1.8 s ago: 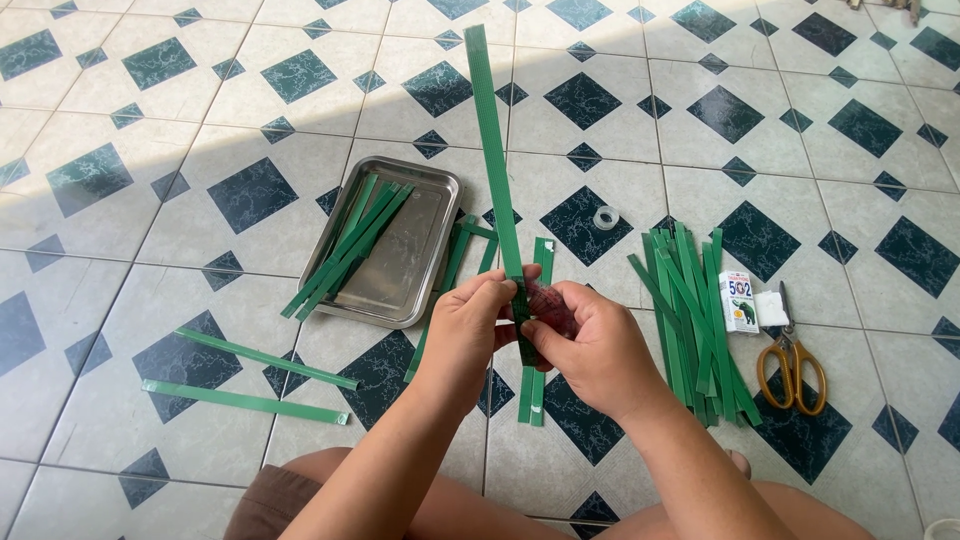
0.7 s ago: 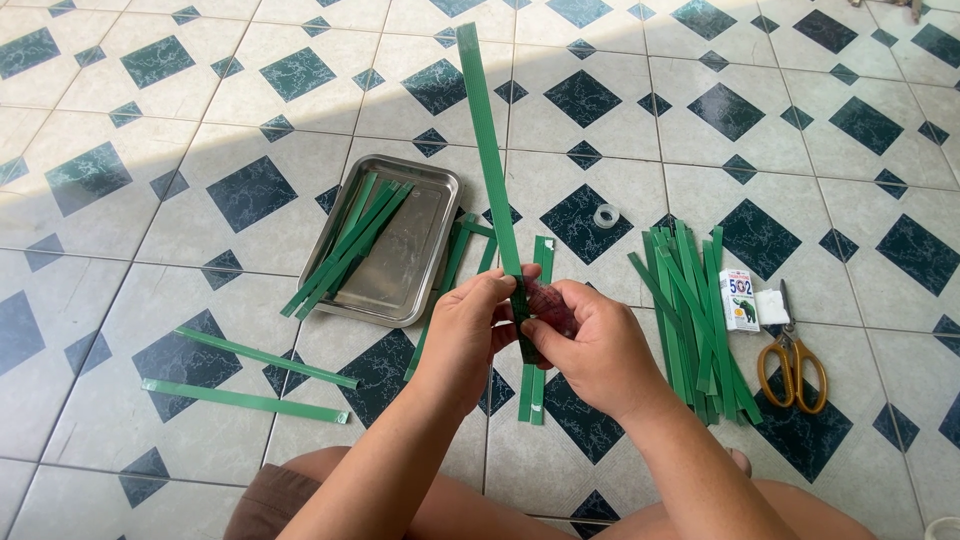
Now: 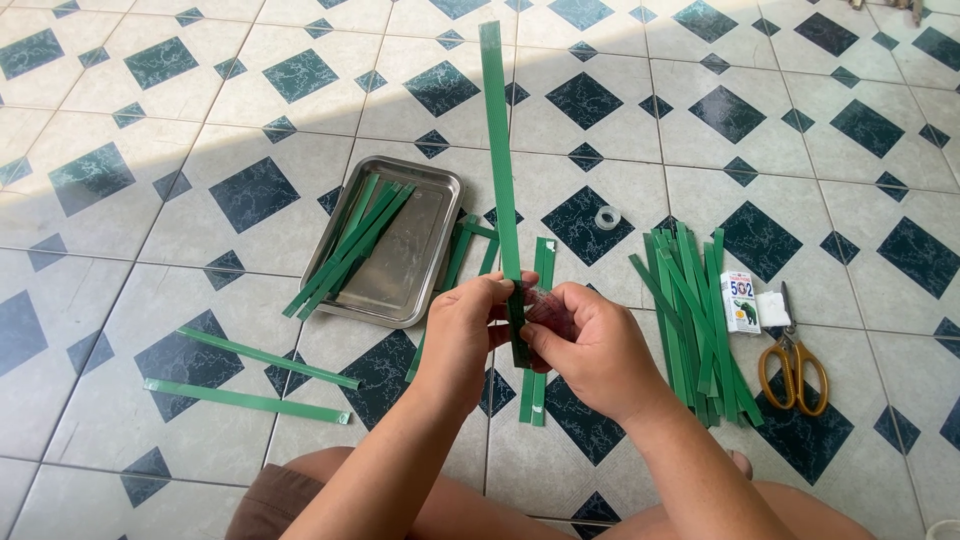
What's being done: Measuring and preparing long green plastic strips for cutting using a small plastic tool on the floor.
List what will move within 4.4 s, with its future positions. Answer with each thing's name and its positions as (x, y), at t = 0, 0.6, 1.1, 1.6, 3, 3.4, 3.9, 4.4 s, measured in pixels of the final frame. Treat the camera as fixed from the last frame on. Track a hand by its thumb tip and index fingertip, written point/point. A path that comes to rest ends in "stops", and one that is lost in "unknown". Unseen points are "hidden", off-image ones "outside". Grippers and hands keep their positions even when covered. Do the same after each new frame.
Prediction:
green plastic strip: (506, 202) (523, 221) (575, 252) (576, 257) (577, 260) (575, 261) (554, 281) (519, 303)
clear plastic protractor: (546, 315) (584, 279) (593, 273) (589, 274) (590, 274) (590, 274) (574, 288) (543, 308)
left hand: (510, 288)/(539, 275) (509, 295)/(533, 288) (534, 323)/(551, 315) (540, 326)/(558, 322) (544, 325)/(566, 319) (546, 327)/(568, 319) (519, 306)/(541, 296) (505, 286)/(528, 271)
right hand: (519, 330)/(525, 326) (573, 286)/(577, 281) (580, 279)/(583, 269) (581, 280)/(579, 268) (579, 277)/(575, 271) (579, 277)/(576, 273) (562, 292)/(559, 290) (522, 319)/(524, 321)

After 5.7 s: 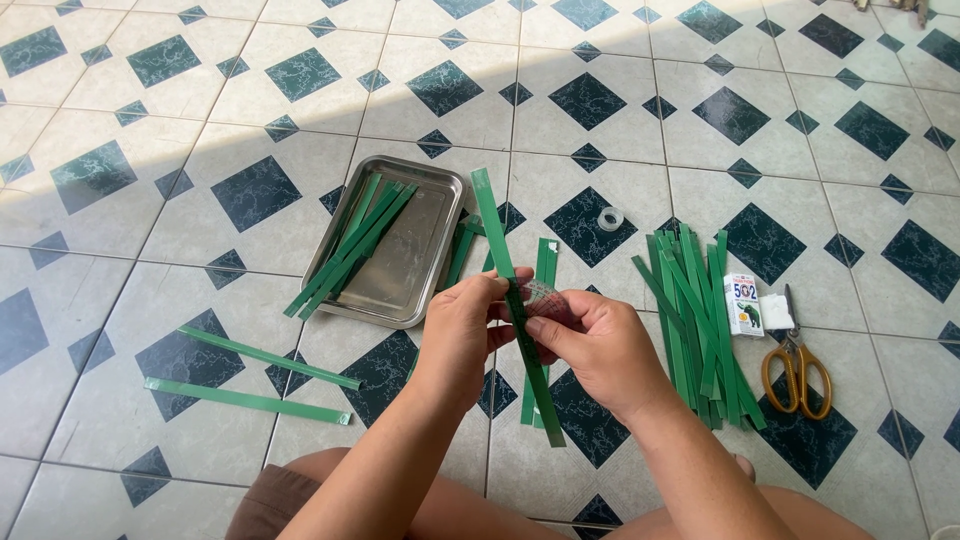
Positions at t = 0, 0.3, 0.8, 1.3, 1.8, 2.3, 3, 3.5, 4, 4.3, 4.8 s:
green plastic strip: (516, 305) (513, 320) (551, 356) (550, 357) (517, 322) (678, 324) hidden hidden hidden hidden hidden
green plastic strip with white marks: hidden hidden hidden hidden hidden hidden (402, 220) (548, 208) (535, 194) (539, 191) (556, 222)
clear plastic protractor: (546, 310) (594, 276) (593, 273) (592, 275) (553, 333) (672, 322) (619, 302) (566, 290) (599, 281) (610, 281) (632, 319)
left hand: (505, 285)/(528, 273) (512, 295)/(535, 292) (545, 333)/(569, 327) (542, 333)/(567, 329) (505, 292)/(524, 281) (385, 277)/(358, 262) (392, 276)/(394, 252) (534, 305)/(531, 289) (538, 308)/(537, 280) (545, 323)/(542, 285) (532, 332)/(537, 315)
right hand: (525, 322)/(525, 319) (584, 280)/(581, 271) (585, 280)/(583, 271) (582, 281)/(580, 276) (555, 326)/(546, 328) (683, 322)/(683, 337) (630, 304)/(624, 316) (562, 299)/(557, 297) (599, 279)/(590, 278) (620, 274)/(605, 274) (643, 297)/(626, 300)

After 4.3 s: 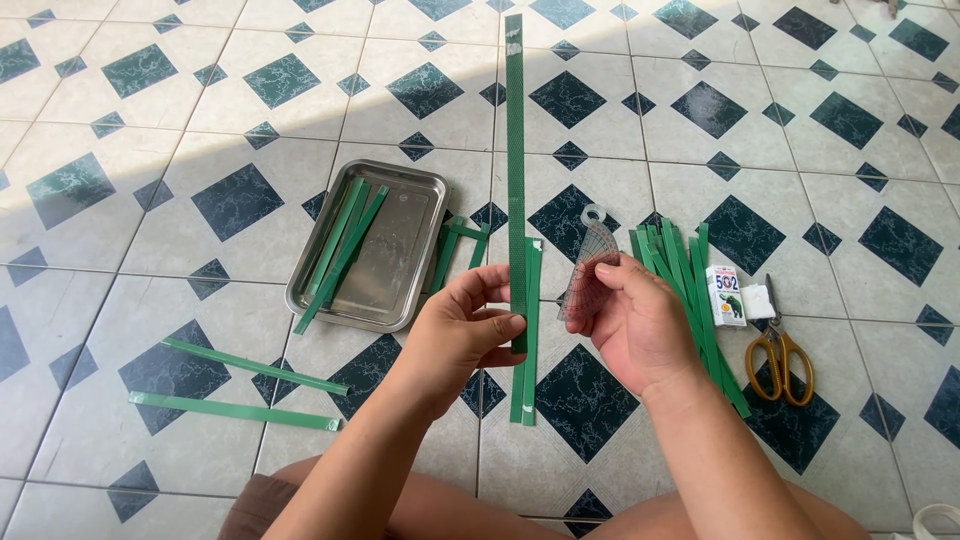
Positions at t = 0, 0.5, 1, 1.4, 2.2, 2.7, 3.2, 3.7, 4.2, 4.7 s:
green plastic strip with white marks: (516, 187) (535, 218) (604, 238) (672, 230) (517, 250) (510, 211) (532, 211) (524, 203) (525, 194) (528, 193)
clear plastic protractor: (590, 274) (613, 311) (589, 343) (595, 339) (596, 334) (587, 326) (554, 299) (551, 298) stops
left hand: (526, 318)/(523, 280) (515, 328)/(520, 311) (533, 337)/(541, 316) (501, 295)/(497, 282) (511, 311)/(543, 296) (507, 299)/(532, 285) (516, 302)/(525, 292) (524, 302)/(526, 294) (521, 301)/(530, 284) (520, 303)/(527, 274)
right hand: (599, 267)/(584, 268) (623, 289)/(606, 293) (560, 283)/(544, 286) (583, 262)/(567, 252) (592, 256)/(573, 267) (577, 261)/(565, 280) (561, 288)/(554, 268) (547, 290)/(550, 286) (534, 303)/(538, 288) (532, 305)/(532, 296)

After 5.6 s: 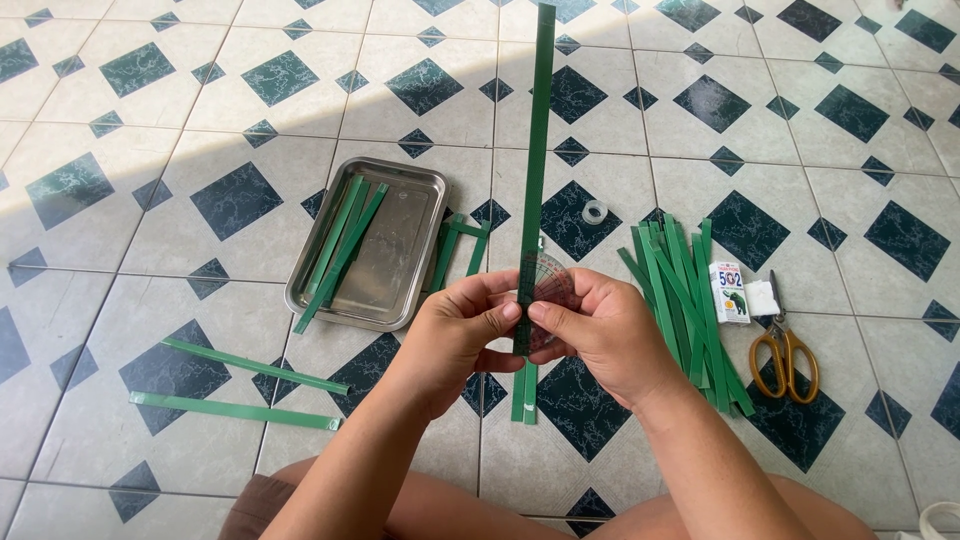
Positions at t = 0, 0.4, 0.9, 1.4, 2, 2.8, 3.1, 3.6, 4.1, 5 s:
green plastic strip with white marks: (534, 185) (534, 187) (496, 201) (484, 201) (479, 199) (557, 251) (557, 253) (557, 256) (557, 258) (502, 306)
clear plastic protractor: (546, 301) (547, 303) (537, 310) (535, 313) (532, 317) (574, 270) (572, 274) (572, 277) (572, 278) (531, 317)
left hand: (521, 306)/(530, 278) (521, 305)/(530, 279) (499, 290)/(517, 278) (495, 286)/(515, 275) (489, 287)/(510, 279) (523, 327)/(538, 317) (523, 330)/(540, 321) (522, 331)/(542, 322) (524, 333)/(545, 323) (494, 292)/(514, 282)
right hand: (532, 305)/(527, 297) (532, 307)/(527, 300) (511, 327)/(512, 320) (515, 329)/(511, 320) (508, 331)/(509, 324) (565, 278)/(560, 268) (560, 283)/(556, 269) (559, 285)/(554, 273) (557, 284)/(555, 276) (507, 332)/(505, 328)

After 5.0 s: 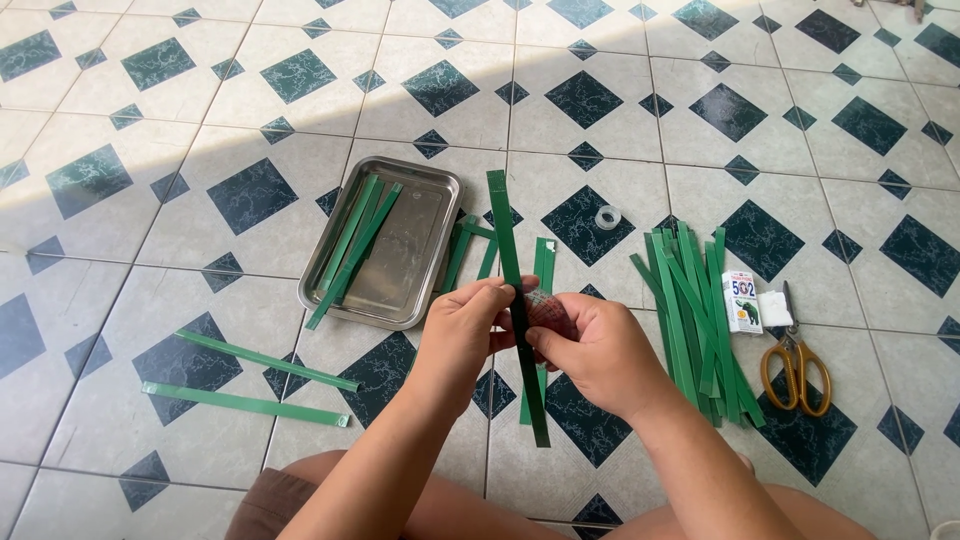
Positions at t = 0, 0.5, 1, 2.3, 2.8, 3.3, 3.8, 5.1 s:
green plastic strip with white marks: (518, 307) (506, 313) (539, 346) (547, 361) (506, 320) (472, 291) (466, 269) (457, 257)
clear plastic protractor: (546, 320) (582, 280) (586, 278) (602, 367) (602, 417) (603, 418) (601, 398) (600, 391)
left hand: (510, 293)/(530, 284) (505, 302)/(527, 297) (530, 334)/(552, 326) (541, 308)/(555, 315) (483, 266)/(497, 262) (438, 251)/(449, 241) (485, 270)/(498, 271) (500, 271)/(512, 274)
right hand: (522, 334)/(520, 329) (570, 288)/(565, 280) (574, 286)/(570, 275) (566, 298)/(550, 288) (519, 369)/(541, 393) (521, 379)/(546, 399) (535, 351)/(541, 365) (548, 326)/(537, 361)

